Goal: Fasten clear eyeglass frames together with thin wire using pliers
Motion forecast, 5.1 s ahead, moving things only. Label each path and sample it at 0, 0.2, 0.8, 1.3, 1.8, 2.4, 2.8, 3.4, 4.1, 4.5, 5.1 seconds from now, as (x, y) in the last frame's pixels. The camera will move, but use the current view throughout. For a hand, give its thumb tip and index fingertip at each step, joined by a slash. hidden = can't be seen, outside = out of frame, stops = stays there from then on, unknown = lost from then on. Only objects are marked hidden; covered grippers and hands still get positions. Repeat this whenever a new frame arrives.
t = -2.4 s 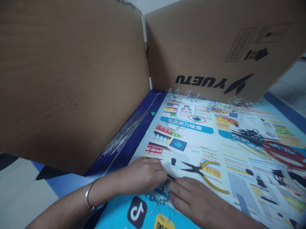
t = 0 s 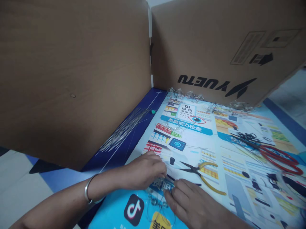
left hand: (160, 174)/(164, 178) (156, 174)/(163, 177) (158, 171)/(159, 175) (161, 173)/(159, 176) (162, 177)/(160, 182) (160, 176)/(160, 180) (163, 179)/(161, 184) (160, 179)/(161, 184) (156, 177)/(161, 182) (160, 178)/(161, 184) (158, 180)/(160, 183)

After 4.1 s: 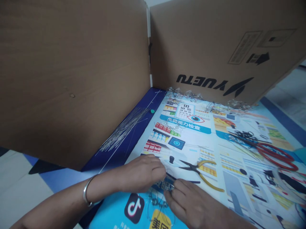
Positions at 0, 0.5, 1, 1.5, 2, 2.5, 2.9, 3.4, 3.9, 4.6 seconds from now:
left hand: (156, 175)/(160, 180) (159, 177)/(160, 182) (157, 178)/(160, 181) (162, 179)/(159, 182) (163, 185)/(161, 186) (165, 183)/(163, 185) (164, 181)/(159, 185) stops

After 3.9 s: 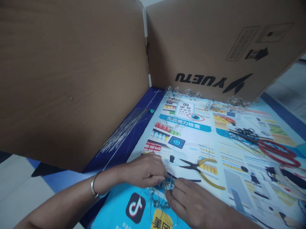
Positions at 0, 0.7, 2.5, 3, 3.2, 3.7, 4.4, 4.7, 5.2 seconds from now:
yellow-handled pliers: (198, 167) (198, 167) (198, 167) (198, 172) (189, 176) (183, 179) (184, 181) stops
bunch of clear eyeglass frames with wire: (160, 197) (161, 197) hidden (162, 190) (161, 191) (161, 191) (162, 194) stops

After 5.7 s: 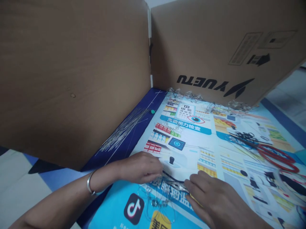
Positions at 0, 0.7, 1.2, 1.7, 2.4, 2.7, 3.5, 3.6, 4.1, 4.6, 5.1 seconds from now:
yellow-handled pliers: (183, 188) (184, 186) (177, 184) (176, 185) (175, 186) (175, 186) (178, 184) (179, 183) (182, 183) stops
right hand: (188, 194)/(192, 201) (189, 191)/(187, 191) (184, 191)/(185, 192) (185, 194)/(186, 197) (189, 193)/(186, 197) (189, 193)/(186, 196) (186, 186)/(187, 190) (186, 187)/(187, 190) (186, 186)/(182, 185) (186, 187)/(180, 182) (185, 185)/(179, 181)

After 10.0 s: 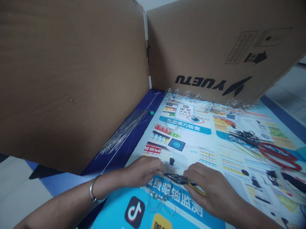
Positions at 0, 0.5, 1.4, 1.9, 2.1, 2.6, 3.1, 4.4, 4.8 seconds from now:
yellow-handled pliers: (185, 181) (210, 166) (219, 146) (216, 147) (216, 148) (220, 143) (236, 144) stops
bunch of clear eyeglass frames with wire: (158, 192) (182, 170) (192, 150) (191, 152) (191, 152) (191, 152) (192, 151) (194, 154) (195, 153)
left hand: (160, 171)/(161, 177) (181, 153)/(183, 157) (191, 134)/(190, 138) (190, 137)/(191, 141) (189, 137)/(191, 141) (190, 137)/(189, 139) (191, 134)/(187, 131) (193, 143)/(184, 138) (191, 140)/(184, 138)
right hand: (188, 183)/(185, 182) (210, 170)/(205, 166) (215, 149)/(212, 146) (213, 151)/(209, 148) (213, 151)/(209, 148) (216, 147)/(216, 140) (193, 139)/(188, 132) (191, 144)/(185, 140) (192, 143)/(189, 144)

